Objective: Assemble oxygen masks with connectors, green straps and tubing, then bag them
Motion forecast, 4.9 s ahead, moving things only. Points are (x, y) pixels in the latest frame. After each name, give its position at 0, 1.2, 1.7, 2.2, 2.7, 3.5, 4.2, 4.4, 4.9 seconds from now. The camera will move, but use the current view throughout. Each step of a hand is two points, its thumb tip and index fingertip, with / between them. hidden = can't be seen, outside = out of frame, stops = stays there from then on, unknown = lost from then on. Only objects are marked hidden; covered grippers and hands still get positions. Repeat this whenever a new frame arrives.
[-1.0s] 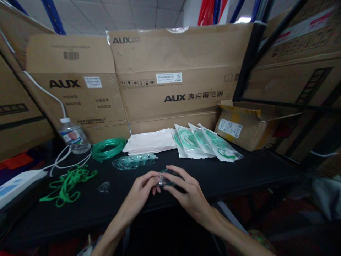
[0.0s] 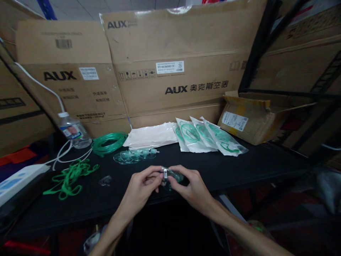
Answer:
clear green oxygen mask: (172, 178) (171, 174) (171, 177) (174, 178) (174, 184) (171, 177) (170, 181) (169, 190) (169, 195)
small silvery clip: (165, 174) (167, 167) (167, 166) (170, 169) (169, 177) (163, 175) (155, 172) (149, 168) (159, 173)
left hand: (164, 176)/(166, 173) (167, 170)/(166, 173) (169, 170)/(169, 173) (170, 173)/(170, 176) (168, 184)/(172, 171) (164, 180)/(166, 170) (156, 177)/(158, 163) (151, 172)/(154, 163) (160, 176)/(162, 167)
right hand: (169, 179)/(165, 175) (171, 173)/(163, 165) (171, 172)/(163, 166) (172, 170)/(165, 168) (170, 173)/(166, 176) (168, 182)/(165, 178) (168, 186)/(166, 182) (169, 195)/(166, 188) (169, 203)/(165, 193)

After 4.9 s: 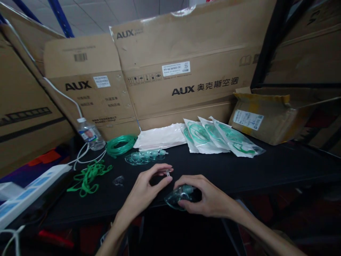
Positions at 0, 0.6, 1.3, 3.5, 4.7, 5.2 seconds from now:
clear green oxygen mask: (179, 196) (179, 197) (178, 156) (163, 154) stops
small silvery clip: (168, 174) hidden hidden hidden (123, 178) (123, 178)
left hand: (169, 178)/(171, 168) (126, 186)/(127, 174) (144, 169)/(145, 158) (147, 152)/(145, 162) outside (227, 250)/(224, 252)
right hand: (179, 205)/(174, 195) (178, 205)/(174, 196) (175, 160)/(174, 151) unknown

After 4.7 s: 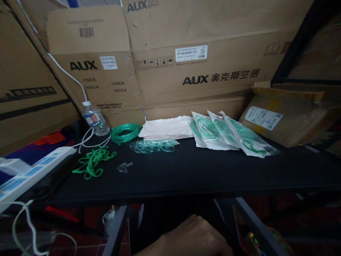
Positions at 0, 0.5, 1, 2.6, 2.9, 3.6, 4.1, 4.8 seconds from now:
white and clear packaging bag: (249, 139) (249, 139) (246, 135) (254, 151) (260, 147) (270, 136) (256, 148) (231, 154)
coiled green tubing: (247, 137) (247, 137) (247, 134) (256, 146) (263, 142) (270, 135) (259, 147) (203, 168)
oxygen mask with green strap: hidden hidden hidden hidden hidden (266, 147) (253, 154) (203, 169)
left hand: outside (231, 245)/(225, 244) (272, 251)/(280, 251) (262, 151)/(260, 152) (262, 151)/(261, 151) (258, 144)/(257, 143) (250, 141)/(252, 150) (196, 166)/(198, 170)

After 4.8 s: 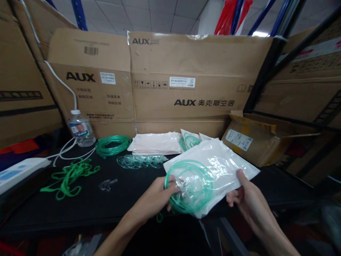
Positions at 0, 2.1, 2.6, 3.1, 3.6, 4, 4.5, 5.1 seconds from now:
white and clear packaging bag: (214, 173) (156, 144) stops
coiled green tubing: (189, 186) (171, 182) (170, 183) (167, 183) (168, 183) (171, 178) (176, 163) (187, 169)
oxygen mask with green strap: (189, 188) (163, 182) (163, 181) (161, 181) (163, 182) (164, 180) (168, 168) (178, 170)
left hand: (183, 184)/(185, 188) (154, 170)/(159, 165) (154, 170)/(159, 165) (155, 170)/(160, 165) (156, 170)/(159, 167) (157, 164)/(155, 161) (159, 156)/(156, 152) (167, 166)/(164, 160)
right hand: (234, 173)/(229, 179) (146, 147)/(147, 139) (152, 146)/(156, 138) (168, 174)/(159, 169) (173, 192)/(161, 185) (180, 198)/(180, 213) (181, 176)/(177, 169) (184, 172)/(182, 166)

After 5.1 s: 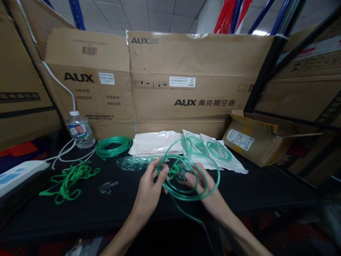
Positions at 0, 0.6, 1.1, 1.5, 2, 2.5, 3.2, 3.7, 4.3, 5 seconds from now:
coiled green tubing: (189, 171) (188, 194) (181, 199) (179, 206) (188, 211) (189, 212) (173, 201) (153, 177) (150, 172) (160, 184)
oxygen mask with green strap: (180, 172) (180, 185) (190, 194) (179, 211) (176, 212) (176, 209) (179, 194) (194, 186) (202, 176) (204, 180)
left hand: (168, 168)/(165, 161) (179, 185)/(177, 183) (171, 175)/(168, 186) (175, 182)/(174, 188) (176, 185)/(175, 197) (177, 185)/(176, 190) (161, 172)/(160, 177) (150, 165)/(154, 170) (145, 161)/(145, 170) (165, 183)/(167, 180)
right hand: (186, 174)/(184, 168) (184, 184)/(177, 177) (194, 198)/(194, 190) (184, 207)/(173, 201) (176, 193)/(166, 197) (175, 194)/(171, 207) (179, 199)/(174, 200) (191, 175)/(187, 172) (196, 171)/(199, 162) (181, 186)/(169, 195)

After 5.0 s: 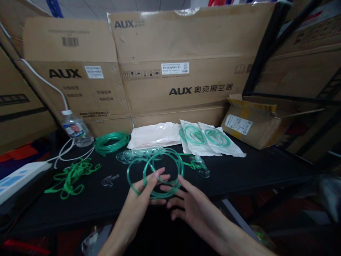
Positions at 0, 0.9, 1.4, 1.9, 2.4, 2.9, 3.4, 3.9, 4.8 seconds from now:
coiled green tubing: (157, 174) (159, 185) (162, 189) (163, 191) (167, 197) (167, 192) (167, 185) (167, 182) (128, 141)
left hand: (162, 172)/(165, 169) (141, 180)/(136, 174) (146, 178)/(150, 168) (150, 174)/(150, 169) (156, 175)/(158, 169) (158, 168)/(153, 169) (154, 173)/(154, 173) (151, 170)/(151, 171) (112, 139)/(114, 140)
right hand: (178, 174)/(168, 183) (175, 188)/(174, 207) (183, 186)/(185, 196) (179, 180)/(178, 183) (165, 177)/(160, 171) (170, 167)/(175, 170) (176, 162)/(176, 169) (181, 162)/(181, 170) (138, 136)/(144, 145)

